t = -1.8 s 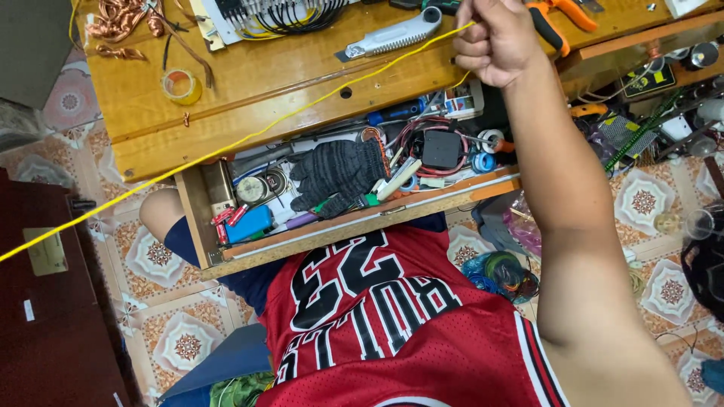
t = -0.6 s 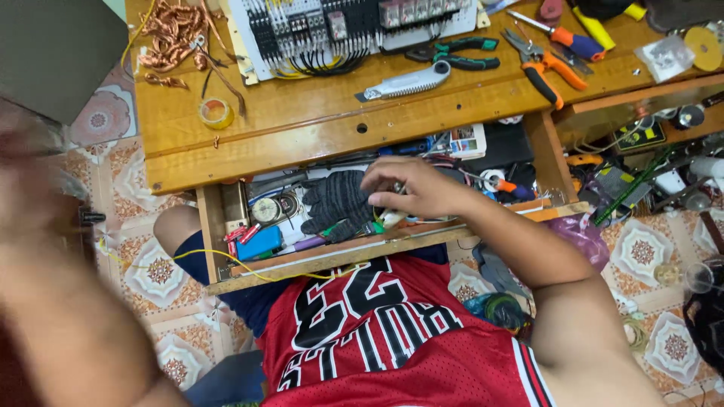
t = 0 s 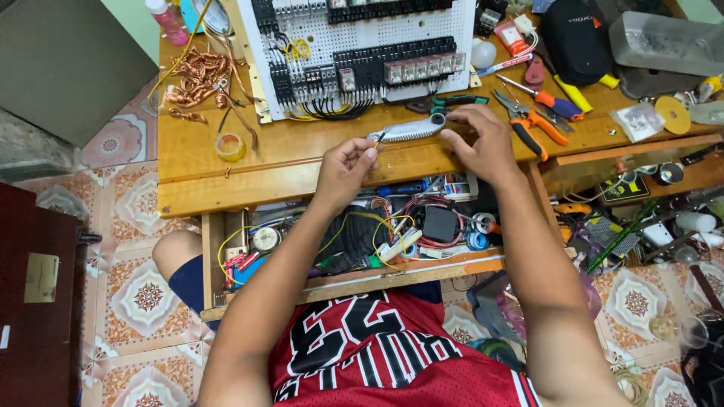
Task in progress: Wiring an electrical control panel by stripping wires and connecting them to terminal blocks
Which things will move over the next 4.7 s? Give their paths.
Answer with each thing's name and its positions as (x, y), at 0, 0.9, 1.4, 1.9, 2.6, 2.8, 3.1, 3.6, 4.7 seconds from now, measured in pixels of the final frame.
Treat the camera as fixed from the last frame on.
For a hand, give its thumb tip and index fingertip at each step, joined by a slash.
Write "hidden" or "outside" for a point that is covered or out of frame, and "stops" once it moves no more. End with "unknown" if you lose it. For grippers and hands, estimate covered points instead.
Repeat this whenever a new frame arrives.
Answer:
silver utility knife: (409, 130) (397, 134) (411, 129) (396, 168) (398, 164) (402, 157) (417, 136) (394, 150) (387, 154)
left hand: (375, 149)/(379, 142) (362, 155)/(365, 148) (366, 163)/(367, 159) (382, 175)/(373, 171) (363, 166)/(364, 163) (364, 161)/(368, 162) (359, 154)/(366, 155) stops
right hand: (444, 132)/(447, 116) (410, 153)/(408, 126) (421, 146)/(423, 125) (392, 172)/(389, 157) (393, 172)/(391, 160) (395, 168)/(392, 147) (419, 148)/(409, 127) (395, 156)/(379, 141) (384, 157)/(378, 149)

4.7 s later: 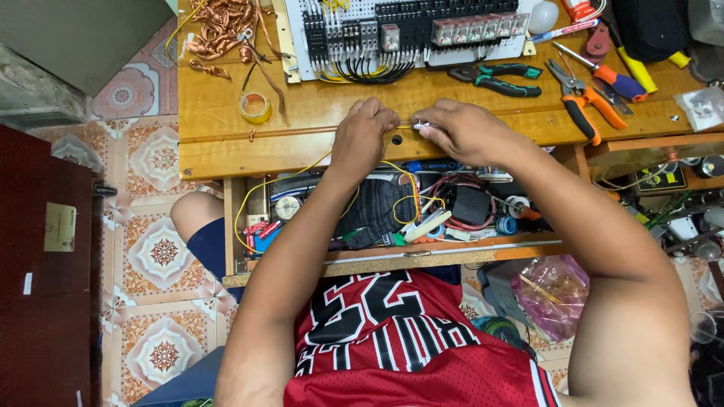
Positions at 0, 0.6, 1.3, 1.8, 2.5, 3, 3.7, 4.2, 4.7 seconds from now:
right hand: (420, 131)/(412, 121) (423, 121)/(418, 117) (416, 125)/(418, 118) (418, 122)/(416, 122) (415, 125)/(417, 118) (416, 125)/(418, 111) (422, 123)/(422, 117) (421, 123)/(421, 109) (423, 123)/(423, 110)

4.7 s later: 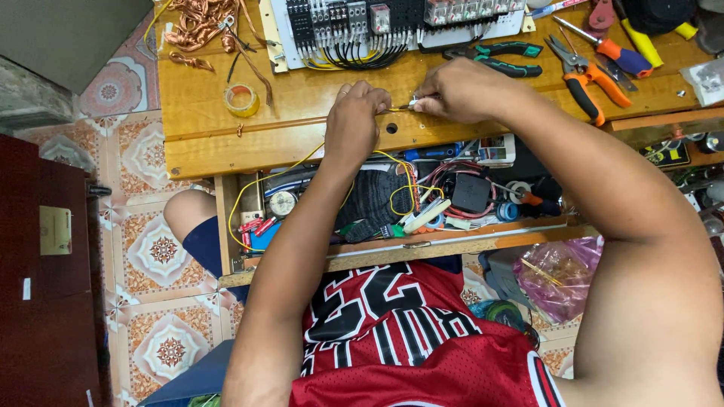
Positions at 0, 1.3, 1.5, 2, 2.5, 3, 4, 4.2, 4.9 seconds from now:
silver utility knife: (415, 103) (411, 107) (412, 106) (417, 105) (405, 115) (399, 119) (395, 115) (395, 115) hidden
right hand: (417, 108)/(417, 95) (414, 109)/(397, 100) (415, 108)/(400, 98) (427, 110)/(409, 96) (414, 120)/(399, 106) (406, 126)/(394, 111) stops

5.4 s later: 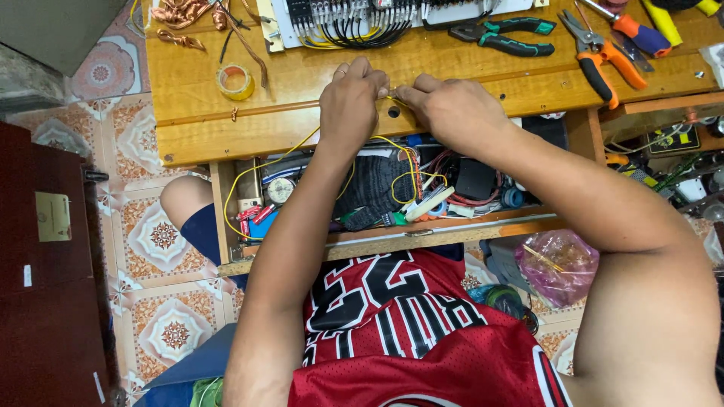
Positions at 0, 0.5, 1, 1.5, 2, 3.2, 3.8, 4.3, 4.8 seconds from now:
long yellow wire: (227, 198) (228, 199) (228, 196) (228, 196) (226, 198) (225, 199) (232, 199) (240, 186) (237, 184)
silver utility knife: hidden hidden hidden hidden (438, 70) (485, 126) stops
left hand: (380, 88)/(381, 90) (378, 88)/(380, 92) (372, 90)/(377, 94) (387, 96)/(383, 95) (385, 88)/(381, 93) (394, 102)/(385, 103) (394, 107)/(395, 116) (398, 99)/(396, 99) (386, 99)/(384, 106)
right hand: (416, 110)/(402, 94) (421, 113)/(406, 94) (429, 118)/(415, 99) (416, 108)/(410, 90) (434, 78)/(435, 57) (396, 115)/(403, 110) (401, 122)/(406, 129) (408, 93)/(411, 94) (399, 98)/(400, 98)

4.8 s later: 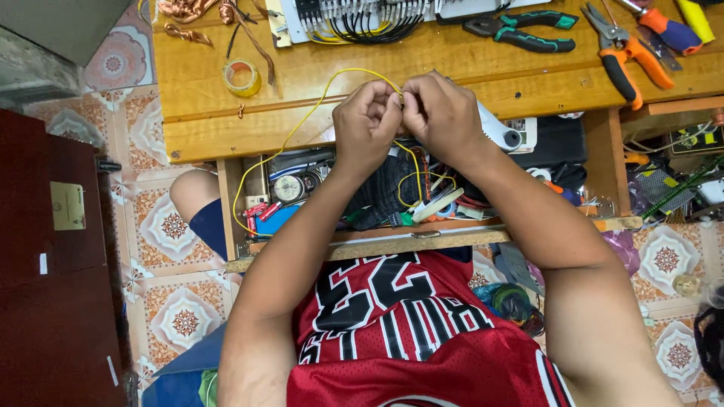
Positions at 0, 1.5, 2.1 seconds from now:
left hand: (396, 96)/(394, 103) (406, 99)/(405, 100) (412, 117)/(414, 117)
right hand: (409, 95)/(410, 95) (417, 92)/(418, 95) (424, 82)/(428, 82)

